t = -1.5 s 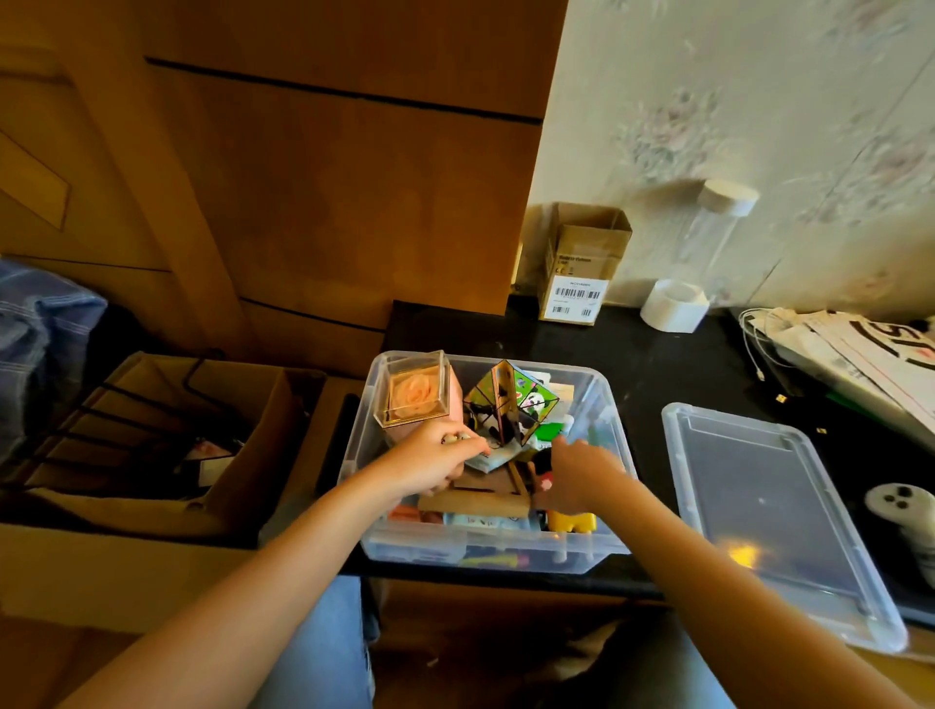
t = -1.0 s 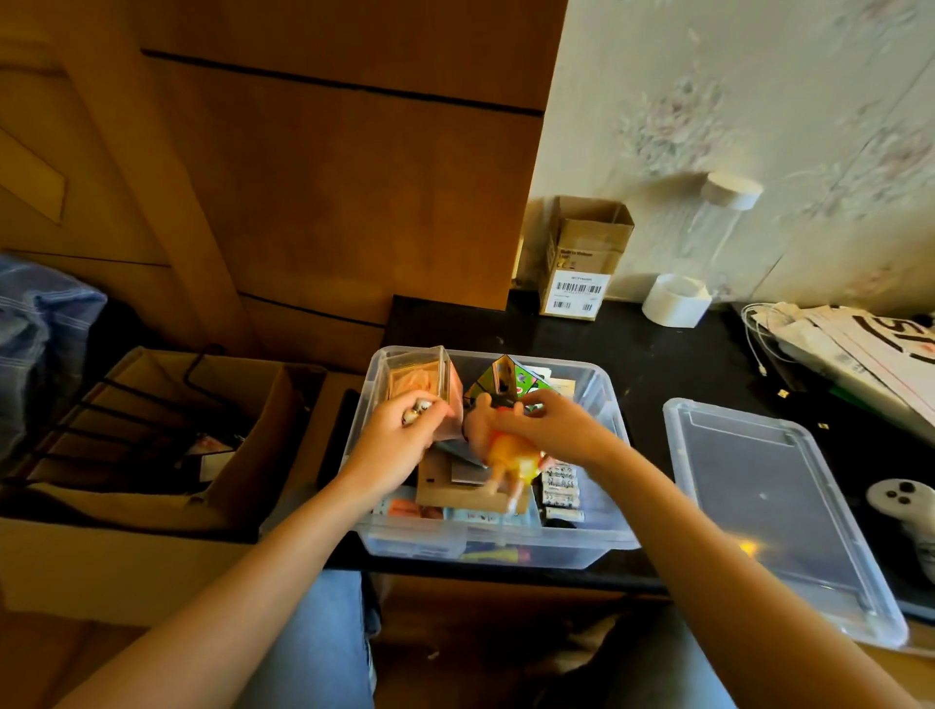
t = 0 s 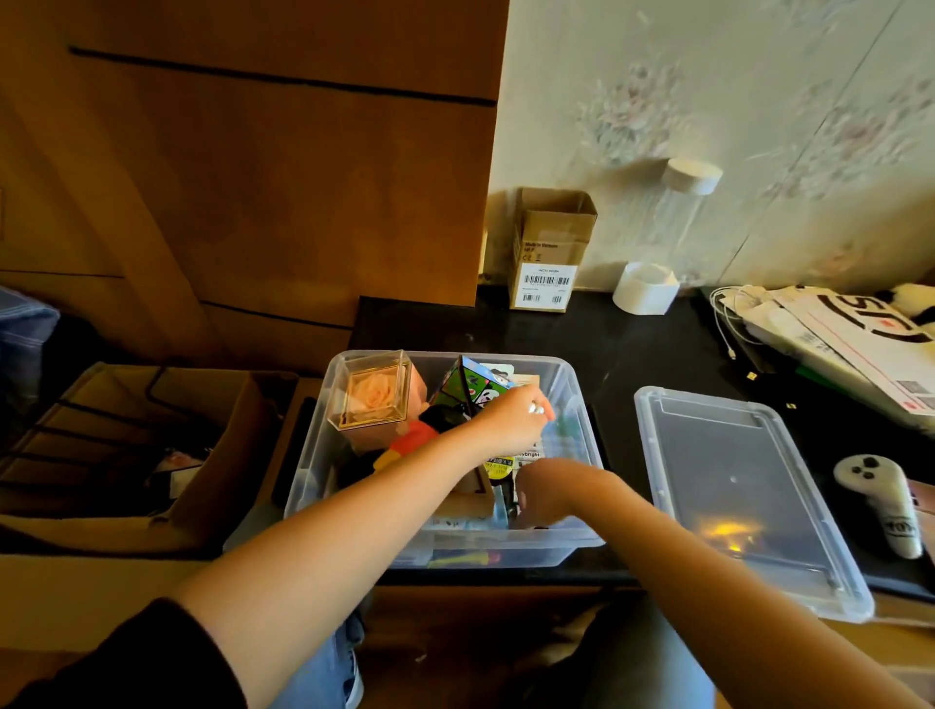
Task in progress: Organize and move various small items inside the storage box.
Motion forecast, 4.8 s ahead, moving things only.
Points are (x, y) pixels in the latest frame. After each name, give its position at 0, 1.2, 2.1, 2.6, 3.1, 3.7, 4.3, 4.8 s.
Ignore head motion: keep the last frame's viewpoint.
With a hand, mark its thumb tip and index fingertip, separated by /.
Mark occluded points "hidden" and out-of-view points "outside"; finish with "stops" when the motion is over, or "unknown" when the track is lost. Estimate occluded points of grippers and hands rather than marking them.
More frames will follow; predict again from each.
cartoon boy figurine in red shirt: (413, 437) (413, 437) (413, 437) (413, 437) (420, 442) (427, 447) (444, 460) (491, 419)
green panda carton: (472, 387) (472, 387) (472, 387) (472, 387) (472, 387) (472, 387) (452, 382) (451, 391)
small round black object: hidden (521, 422) (516, 431) (517, 431) (512, 438) (499, 473) (433, 411) (436, 417)
bunch of white batteries: (536, 408) (547, 517) (544, 521) (538, 516) stops
left hand: (535, 413)/(549, 420) (531, 521)/(543, 517) (542, 515)/(536, 502) (518, 508)/(521, 509) (488, 440)/(498, 445) (431, 500)/(407, 420) (423, 501)/(424, 431) (408, 406)/(421, 391)
right hand: (517, 519)/(531, 509) (513, 426)/(532, 421) (506, 429)/(519, 415) (505, 431)/(520, 417) (514, 436)/(521, 432) (479, 454)/(499, 467) (444, 376)/(437, 360) (470, 443)/(484, 382)

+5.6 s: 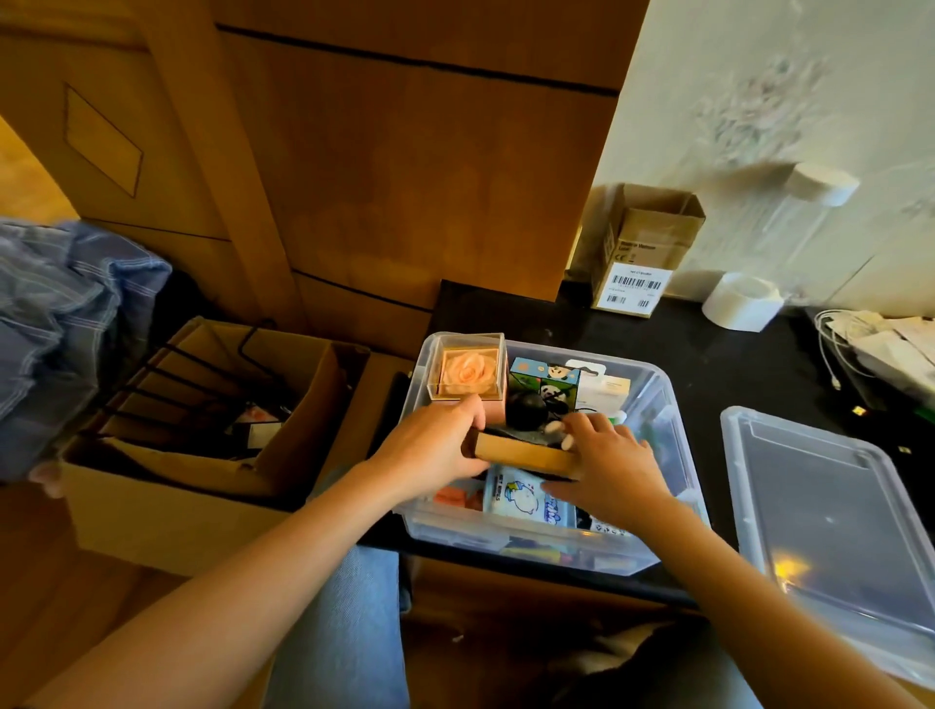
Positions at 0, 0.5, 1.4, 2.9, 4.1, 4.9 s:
cartoon boy figurine in red shirt: (573, 436) (579, 454) (591, 489) (604, 504) (635, 510) (509, 357)
light blue carton with orange picture: (454, 497) (465, 498) (480, 476) (558, 396) (561, 444) (561, 444)
wooden picture frame: (524, 455) (537, 435) (549, 436) (577, 449) (593, 515) (593, 515)
left hand: (492, 458)/(483, 425) (475, 515)/(454, 477) (489, 486)/(457, 444) (455, 509)/(471, 478) (458, 469)/(468, 439) (472, 466)/(469, 457)
right hand: (541, 478)/(561, 419) (544, 445)/(566, 410) (555, 440)/(568, 417) (550, 448)/(576, 361) (604, 456)/(605, 445) (546, 365)/(545, 366)

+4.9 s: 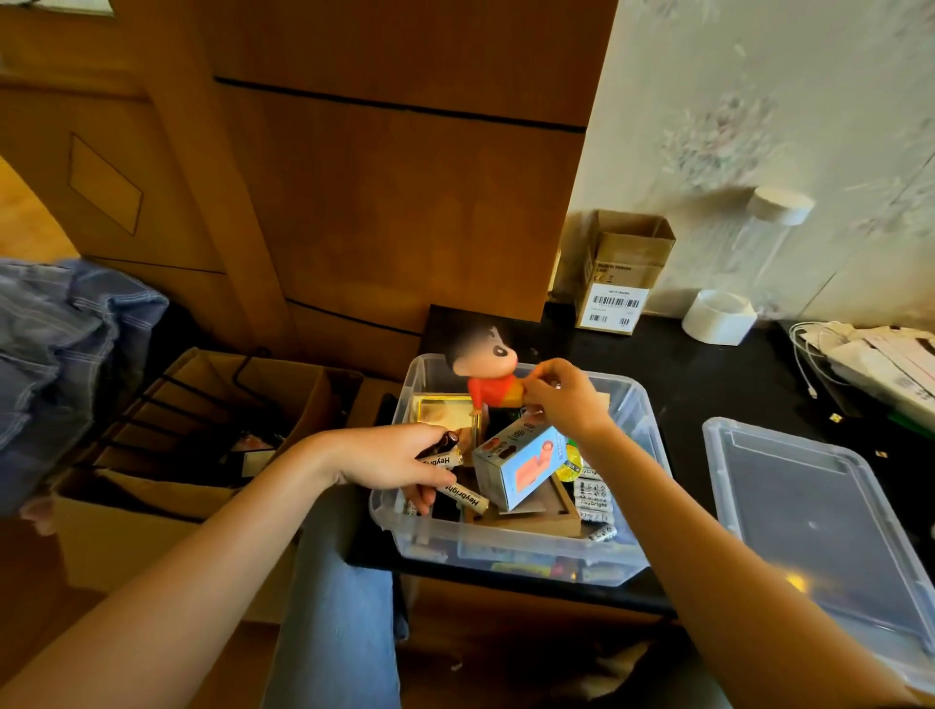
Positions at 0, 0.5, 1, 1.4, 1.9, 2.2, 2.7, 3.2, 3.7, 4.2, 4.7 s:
cartoon boy figurine in red shirt: (491, 374) (500, 394) stops
bunch of black and white batteries: (453, 475) (485, 458) (547, 473) (537, 478) (532, 478) (536, 480) (574, 482) (538, 485) (546, 488) (612, 473) hidden
left hand: (457, 478)/(454, 471) (488, 459)/(496, 450) (558, 498)/(562, 490) (555, 499)/(548, 487) (554, 500)/(543, 480) (558, 503)/(549, 492) (614, 508)/(568, 470) (541, 496)/(538, 470) (551, 504)/(557, 456) (591, 485)/(567, 495) (489, 469)/(489, 480)
right hand: (527, 381)/(525, 382) (554, 371)/(545, 377) (576, 504)/(556, 502) (590, 498)/(587, 493) (597, 504)/(590, 497) (600, 496)/(595, 486) (577, 492)/(574, 495) (588, 516)/(599, 492) (579, 478)/(575, 468) (612, 472)/(611, 454) (597, 436)/(593, 429)

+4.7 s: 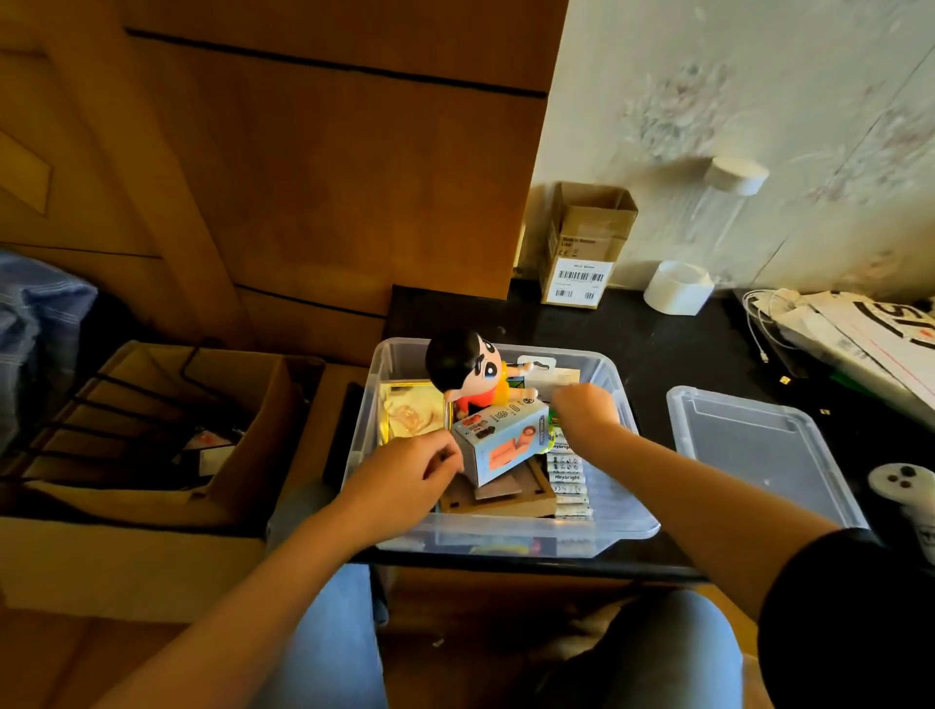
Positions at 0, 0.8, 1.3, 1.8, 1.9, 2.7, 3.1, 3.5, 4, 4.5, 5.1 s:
cartoon boy figurine in red shirt: (473, 374) (473, 374) (473, 374) (473, 374) (473, 374) (473, 374) (473, 374) (473, 374) (477, 402) (477, 407) (478, 431)
pair of white batteries: (393, 500) (393, 500) (393, 500) (415, 493) (420, 491) (462, 477) hidden hidden hidden hidden hidden
left hand: (464, 455)/(465, 467) (451, 452)/(452, 461) (368, 413)/(363, 390) (345, 407)/(358, 394) (345, 408)/(358, 396) (372, 410)/(372, 391) (423, 394)/(422, 366) (432, 401)/(441, 363) (469, 438)/(483, 384) (473, 444)/(487, 390) (475, 458)/(493, 413)
right hand: (569, 413)/(564, 406) (564, 418)/(559, 409) (420, 478)/(403, 483) unknown

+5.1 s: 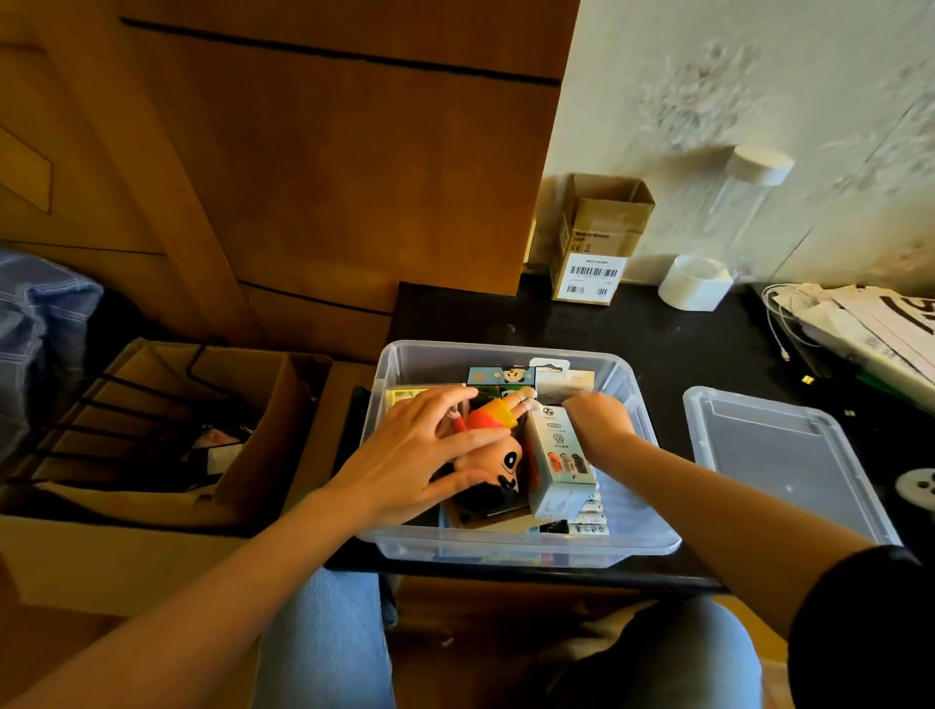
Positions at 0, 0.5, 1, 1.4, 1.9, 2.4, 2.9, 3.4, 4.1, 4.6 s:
left hand: (486, 470)/(505, 421) (488, 488)/(499, 424) (477, 466)/(475, 417) (476, 464)/(474, 418) (474, 464)/(473, 418) (475, 465)/(473, 416) (476, 464)/(472, 417) (475, 463)/(473, 418) (479, 464)/(472, 417) (389, 402)/(399, 380)
right hand: (564, 418)/(562, 418) (590, 447)/(578, 428) (595, 442)/(586, 432) (570, 491)/(559, 428) (570, 501)/(543, 435) (581, 461)/(573, 449) (590, 482)/(579, 458) (590, 525)/(557, 469) (583, 513)/(561, 476) (486, 445)/(472, 462)

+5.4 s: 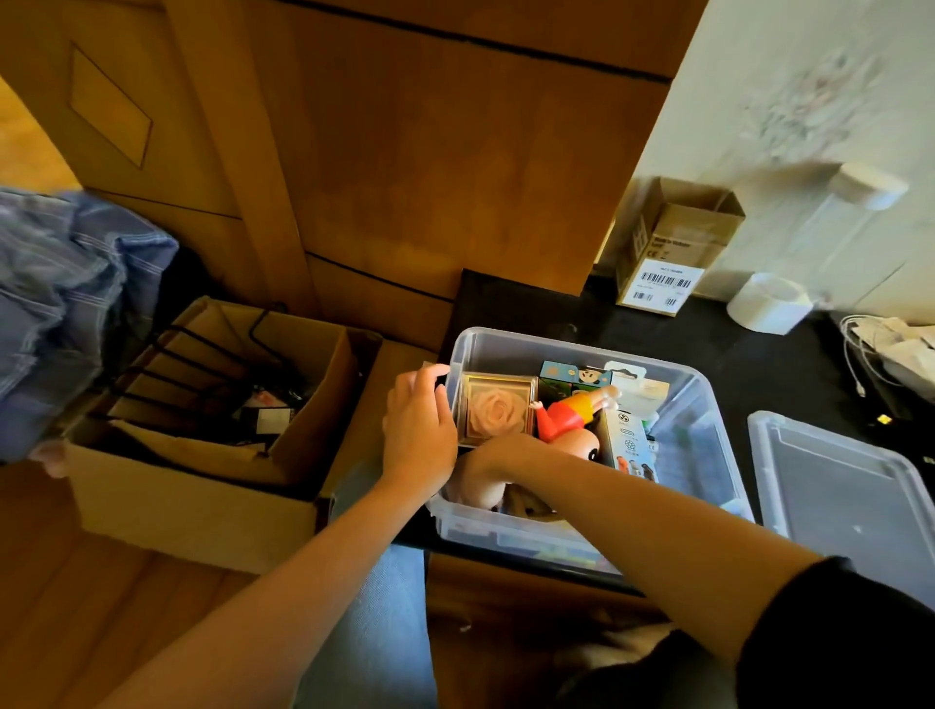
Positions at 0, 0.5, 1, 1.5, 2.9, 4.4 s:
light blue carton with orange picture: (627, 446) (627, 446) (625, 467) (626, 464) (626, 472) (546, 402)
left hand: (437, 382)/(444, 365) (609, 439)/(611, 409) (630, 511)/(651, 461) (623, 509)/(643, 456) (648, 523)/(638, 472) (518, 396)/(512, 373)
right hand: (463, 500)/(458, 494) (659, 404)/(673, 412) (650, 437)/(638, 427) (647, 442)/(632, 433) (640, 446)/(631, 437) (603, 457)/(614, 455)

